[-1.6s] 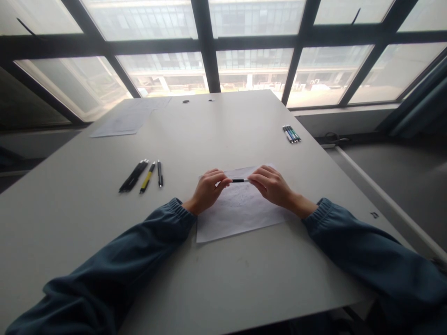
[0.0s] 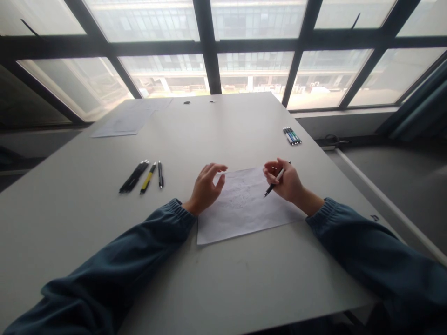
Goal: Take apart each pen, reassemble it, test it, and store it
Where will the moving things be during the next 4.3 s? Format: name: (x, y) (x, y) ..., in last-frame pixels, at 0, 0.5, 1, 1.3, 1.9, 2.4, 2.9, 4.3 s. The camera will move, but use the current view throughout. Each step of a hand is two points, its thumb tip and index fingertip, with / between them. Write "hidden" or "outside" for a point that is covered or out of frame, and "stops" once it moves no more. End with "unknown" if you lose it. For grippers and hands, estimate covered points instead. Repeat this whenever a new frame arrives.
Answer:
white pen with black grip: (277, 179) (270, 172) (268, 177) (268, 177) (262, 181) (259, 184) (250, 171) (263, 151)
left hand: (224, 175)/(227, 169) (236, 194)/(241, 184) (236, 193)/(241, 184) (236, 193)/(240, 184) (237, 184)/(239, 177) (238, 189)/(238, 188) (230, 178)/(229, 178) (218, 167)/(217, 160)
right hand: (277, 154)/(267, 165) (260, 170)/(256, 172) (251, 182)/(257, 186) (252, 181)/(258, 185) (254, 181)/(248, 180) (251, 187)/(246, 184) (269, 163)/(260, 167) (277, 159)/(276, 162)

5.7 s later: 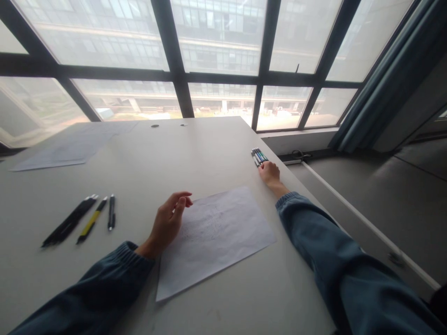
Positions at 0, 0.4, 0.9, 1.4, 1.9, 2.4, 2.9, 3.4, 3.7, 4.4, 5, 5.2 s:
yellow pen with black grip: (92, 221) (92, 221) (92, 221) (92, 221) (92, 221) (92, 221) (92, 221) (83, 227) (81, 218) (203, 201) (214, 201) (213, 199)
left hand: (186, 198)/(191, 197) (187, 199)/(191, 198) (188, 200)/(192, 199) (191, 200)/(194, 199) (190, 201)/(194, 199) (191, 210)/(195, 211) (115, 196)/(115, 198) (97, 210)/(93, 214) (93, 208)/(92, 208) (195, 203)/(191, 201) (197, 208)/(197, 202) (194, 206)/(195, 200)
right hand: (261, 167)/(261, 169) (261, 165)/(261, 167) (262, 167)/(263, 170) (261, 165)/(263, 167) (262, 166)/(263, 168) (238, 189)/(241, 195) (237, 190)/(238, 195) (237, 190)/(237, 195) (237, 190)/(238, 195) (226, 199)/(223, 197) (232, 197)/(233, 196) (233, 196)/(232, 194)

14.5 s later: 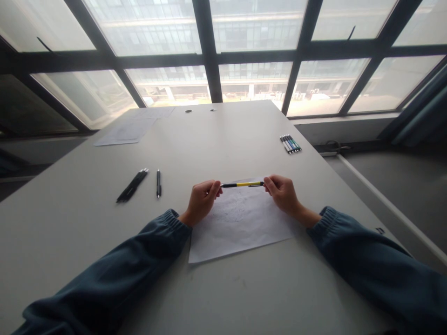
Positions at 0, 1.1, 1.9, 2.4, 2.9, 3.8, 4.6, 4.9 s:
left hand: (220, 182)/(220, 196) (221, 182)/(220, 199) (220, 183)/(219, 201) (220, 182)/(217, 202) (222, 184)/(221, 198) (226, 188)/(225, 185) (225, 188)/(225, 189) (224, 187)/(224, 197)

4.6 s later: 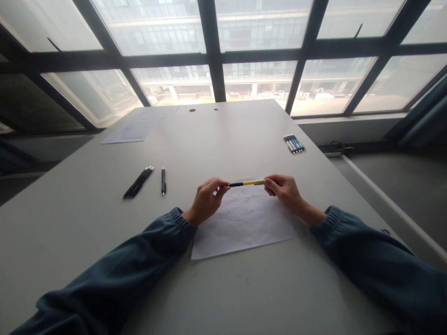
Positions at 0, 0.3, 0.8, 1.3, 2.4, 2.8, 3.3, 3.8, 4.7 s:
yellow pen with black grip: (248, 183) (248, 184) (249, 181) (249, 183) (250, 181) (249, 183) (248, 184) (253, 181) (257, 180)
left hand: (229, 187)/(228, 188) (228, 185)/(227, 195) (230, 186)/(229, 185) (229, 185)/(226, 193) (230, 187)/(232, 182) (229, 187)/(233, 182) (226, 186)/(230, 181) (223, 181)/(224, 178) (233, 193)/(235, 181)
right hand: (265, 180)/(263, 185) (264, 181)/(263, 182) (265, 179)/(264, 181) (265, 181)/(264, 182) (265, 180)/(265, 181) (265, 181)/(264, 182) (264, 182)/(263, 183) (269, 177)/(268, 180) (272, 175)/(272, 178)

